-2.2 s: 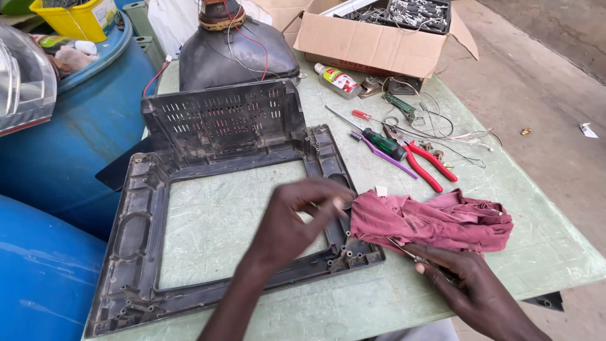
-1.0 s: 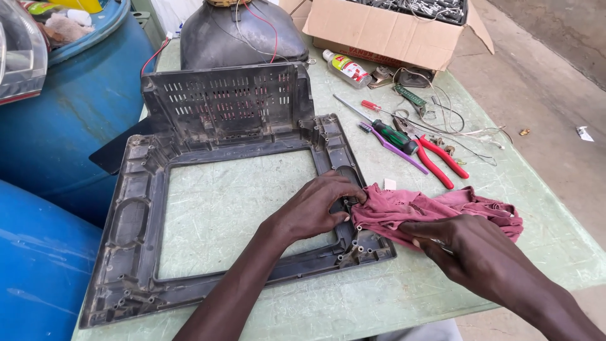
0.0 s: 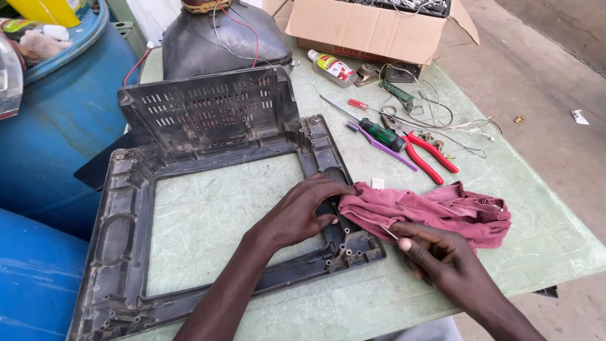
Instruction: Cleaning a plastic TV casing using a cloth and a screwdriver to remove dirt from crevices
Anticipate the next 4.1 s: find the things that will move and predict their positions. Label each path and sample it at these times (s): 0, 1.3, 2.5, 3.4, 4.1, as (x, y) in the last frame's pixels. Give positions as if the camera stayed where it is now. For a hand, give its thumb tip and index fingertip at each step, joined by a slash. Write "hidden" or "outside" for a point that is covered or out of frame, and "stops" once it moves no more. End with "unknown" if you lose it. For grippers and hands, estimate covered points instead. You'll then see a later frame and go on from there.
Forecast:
pink cloth: (426, 212) (416, 214) (427, 218) (435, 233) (430, 226)
clear-handled screwdriver: (396, 238) (407, 233) (414, 248) (452, 251) (415, 255)
black plastic TV casing: (222, 159) (223, 158) (228, 158) (208, 164) (207, 166)
left hand: (337, 221)/(355, 191) (352, 231)/(367, 225) (357, 233)/(366, 228) (374, 246)/(387, 247) (356, 255)/(376, 253)
right hand: (402, 244)/(387, 229) (415, 237)/(408, 232) (422, 250)/(413, 241) (468, 258)/(458, 248) (446, 261)/(443, 265)

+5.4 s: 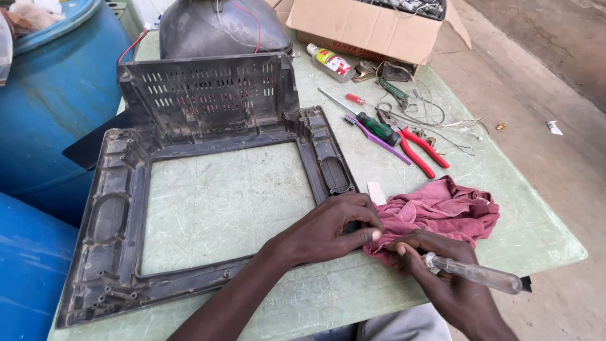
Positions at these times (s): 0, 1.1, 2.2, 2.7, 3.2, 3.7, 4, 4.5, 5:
pink cloth: (437, 216) (434, 204) (426, 213) (443, 215) (423, 210) (414, 218) (419, 224) (425, 231) (421, 235)
clear-handled screwdriver: (450, 266) (429, 220) (495, 234) (507, 242) (450, 251) (456, 270) (475, 283) (486, 282) (449, 284)
left hand: (380, 233)/(381, 239) (351, 223)/(366, 225) (393, 220)/(395, 219) (395, 239)/(423, 233) (335, 235)/(348, 227) (335, 239)/(349, 227) (360, 265)/(360, 252) (357, 269)/(365, 257) (353, 267)/(367, 272)
right hand: (397, 248)/(389, 256) (389, 218)/(378, 219) (450, 214)/(434, 215) (446, 237)/(430, 256) (389, 245)/(388, 253) (389, 261)/(376, 260) (418, 278)/(395, 276) (449, 281)/(421, 278) (432, 276)/(413, 273)

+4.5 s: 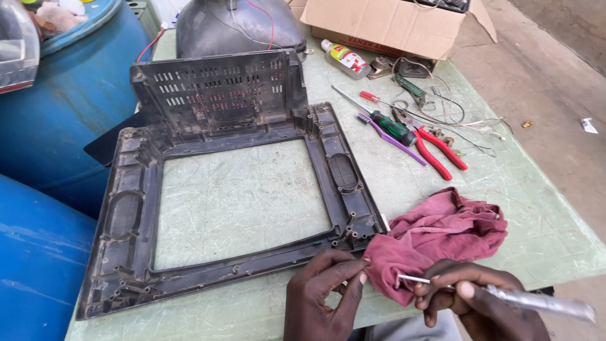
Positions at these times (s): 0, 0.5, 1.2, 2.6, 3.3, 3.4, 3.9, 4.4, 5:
pink cloth: (437, 237) (434, 240) (433, 241) (418, 254) (421, 277) (428, 281) (406, 257) (446, 287) (408, 280)
clear-handled screwdriver: (502, 295) (463, 292) (458, 296) hidden (421, 333) (434, 336) (420, 251) (411, 247) (399, 242)
left hand: (364, 273)/(372, 261) (359, 272)/(374, 277) (360, 275)/(368, 286) (336, 250)/(349, 263) (354, 261)/(364, 278) (354, 263)/(363, 266) (334, 259)/(324, 236) (346, 251)/(326, 233) (354, 232)/(334, 217)
right hand: (461, 291)/(431, 286) (445, 283)/(425, 279) (439, 285)/(417, 279) unknown

